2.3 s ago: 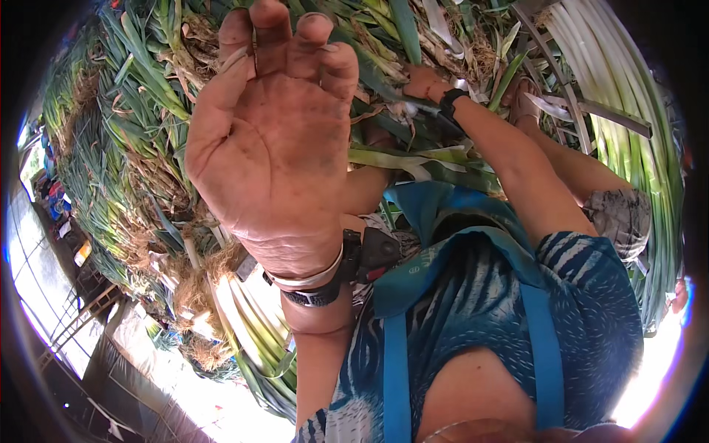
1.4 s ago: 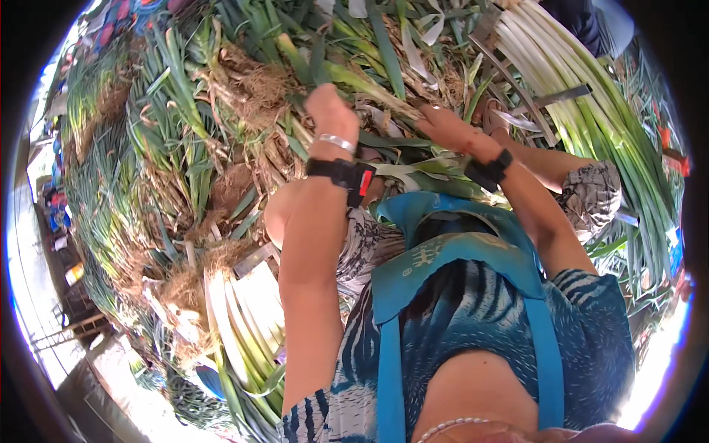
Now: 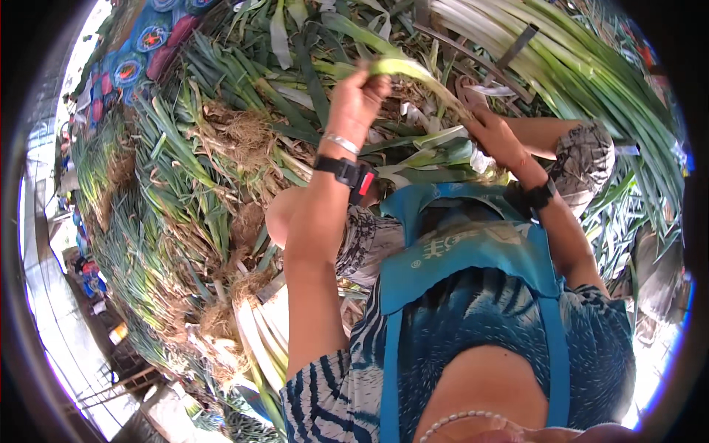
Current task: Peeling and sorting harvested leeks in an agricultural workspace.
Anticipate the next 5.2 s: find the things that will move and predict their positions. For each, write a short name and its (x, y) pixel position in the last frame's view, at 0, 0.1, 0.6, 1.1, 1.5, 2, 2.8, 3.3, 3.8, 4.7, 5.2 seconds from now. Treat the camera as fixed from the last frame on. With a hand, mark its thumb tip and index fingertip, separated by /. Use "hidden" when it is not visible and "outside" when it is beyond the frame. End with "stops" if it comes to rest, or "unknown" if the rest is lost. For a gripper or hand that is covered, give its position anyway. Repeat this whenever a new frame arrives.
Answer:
long leek with white stalk: (408, 64) (415, 48) (432, 109) (362, 48) (327, 77) (303, 93) (302, 100) (331, 88) (337, 91) (301, 103) (274, 105)
left hand: (366, 62)/(375, 65) (312, 51)/(326, 46) (380, 65)/(391, 69) (312, 3)/outside (285, 28)/(293, 22) (192, 69)/(228, 42) (225, 53)/(257, 37) (265, 30)/(292, 24) (286, 38)/(299, 38) (225, 67)/(234, 72) (183, 90)/(202, 88)
right hand: (468, 124)/(469, 123) (473, 116)/(473, 118) (527, 207)/(526, 182) (379, 59)/(382, 46) (334, 61)/(328, 71) (407, 108)/(402, 109) (448, 134)/(443, 123) (349, 97)/(350, 86) (355, 96)/(360, 90) (450, 182)/(457, 180) (489, 188)/(491, 180)

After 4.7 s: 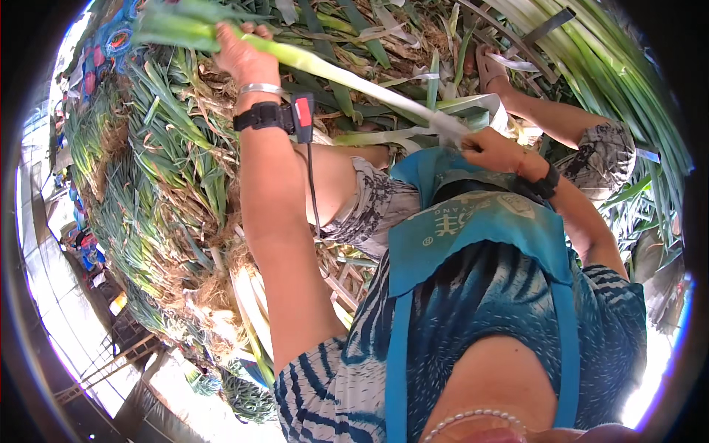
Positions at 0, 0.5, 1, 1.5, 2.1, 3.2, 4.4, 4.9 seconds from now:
long leek with white stalk: (305, 61) (274, 63) (287, 48) (300, 80) (299, 73) (280, 6) hidden (608, 22)
left hand: (218, 25)/(228, 29) (168, 53)/(191, 49) (143, 74)/(157, 50) (226, 64)/(239, 70) (222, 52)/(235, 61) (190, 30)/(211, 19) (429, 6)/(441, 7) (436, 10)/(445, 11)
right hand: (467, 156)/(473, 154) (503, 164)/(505, 155) (474, 75)/(457, 77) (451, 136)/(439, 114) (540, 179)/(533, 163) (444, 139)/(424, 105) unknown

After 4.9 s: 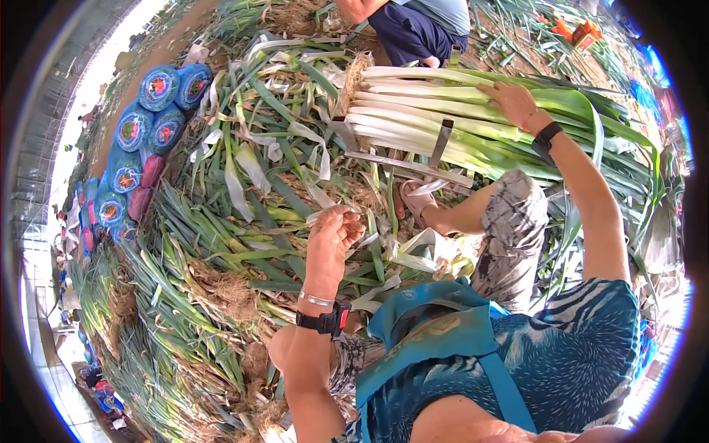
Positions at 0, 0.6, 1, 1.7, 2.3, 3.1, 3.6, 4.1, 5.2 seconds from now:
long leek with white stalk: (487, 84) (476, 81) (480, 79) (474, 77) (468, 83) hidden hidden hidden hidden
left hand: (339, 214)/(347, 209) (353, 205)/(361, 199) (356, 207)/(366, 200) (346, 206)/(356, 202) (347, 197)/(356, 194) (424, 251)/(429, 250) (371, 239)/(381, 231) (345, 241)/(351, 234) (320, 189)/(330, 173)
right hand: (494, 104)/(481, 84) (486, 95)/(472, 78) (491, 94)/(479, 82) (484, 69)/(480, 63) (483, 84)/(478, 76) (403, 173)/(389, 171) (378, 210)/(383, 205) (347, 254)/(358, 240) (534, 240)/(527, 207)

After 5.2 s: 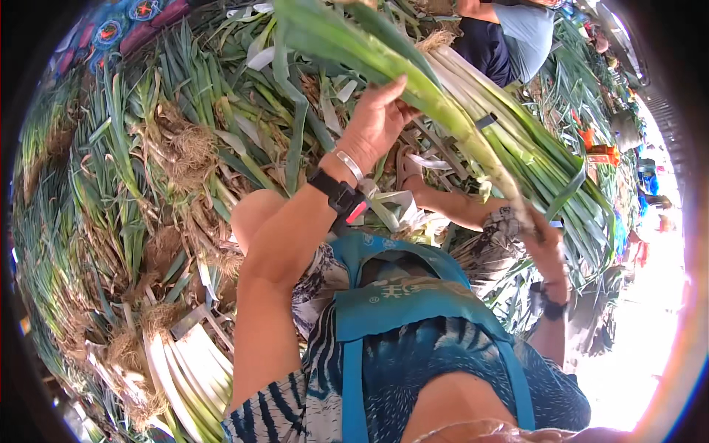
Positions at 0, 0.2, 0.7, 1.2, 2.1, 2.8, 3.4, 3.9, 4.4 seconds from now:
thick leek with white stalk: (432, 102) (379, 94) (354, 103) (365, 79) (363, 82) (323, 112) (278, 134) (284, 140) (274, 111)
left hand: (401, 78)/(411, 76) (340, 71)/(340, 71) (347, 92)/(347, 90) (417, 145)/(422, 161) (371, 156)/(358, 162) (284, 45)/(294, 52) (212, 88)/(235, 97) (221, 85)/(236, 92) (231, 65)/(236, 66)
right hand: (525, 233)/(530, 206) (455, 211)/(455, 189) (426, 168)/(418, 172) (400, 133)/(395, 135) (433, 167)/(423, 175) (418, 177)/(396, 141) (364, 190)/(361, 201) (425, 248)/(424, 244) (430, 190)/(425, 167)

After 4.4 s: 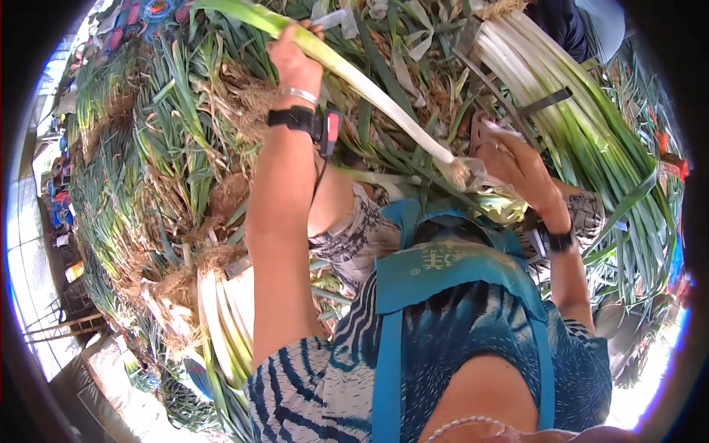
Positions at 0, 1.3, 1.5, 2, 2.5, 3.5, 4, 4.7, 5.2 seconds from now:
thick leek with white stalk: (338, 66) (364, 62) (365, 65) (358, 76) (343, 78) (343, 81) (375, 48) (370, 62) (353, 74)
left hand: (288, 25)/(294, 25) (304, 13)/(327, 14) (304, 17)/(324, 25) (297, 29)/(307, 37) (252, 40)/(283, 42) (232, 41)/(269, 33) (313, 14)/(328, 15) (330, 13)/(339, 14) (301, 27)/(312, 27)
right hand: (498, 159)/(495, 133) (413, 111)/(406, 83) (407, 105)/(405, 86) (416, 113)/(412, 107) (497, 179)/(492, 165) (499, 155)/(496, 159) (404, 88)/(405, 60) (373, 59)/(367, 81) (428, 175)/(424, 164)

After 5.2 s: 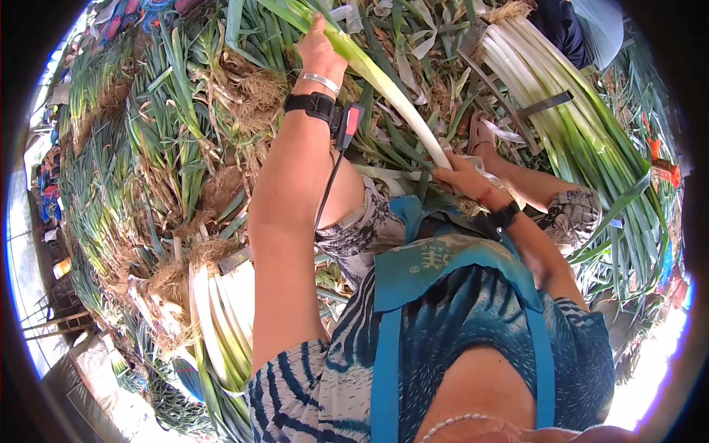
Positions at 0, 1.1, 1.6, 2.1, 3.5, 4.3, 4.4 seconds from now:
thick leek with white stalk: (363, 64) (383, 60) (341, 92) (357, 85) (363, 80) (356, 62) (350, 63)
left hand: (314, 14)/(324, 16) outside/(352, 9) (259, 34)/(281, 41) (295, 8)/(317, 16) (303, 11)/(317, 9) (277, 19)/(292, 25) (275, 21)/(290, 27)
right hand: (433, 168)/(428, 158) (456, 31)/(438, 35) (628, 153)/(619, 140) (521, 155)/(517, 146) (447, 139)/(442, 132) (408, 114)/(407, 83) (403, 112)/(402, 81)

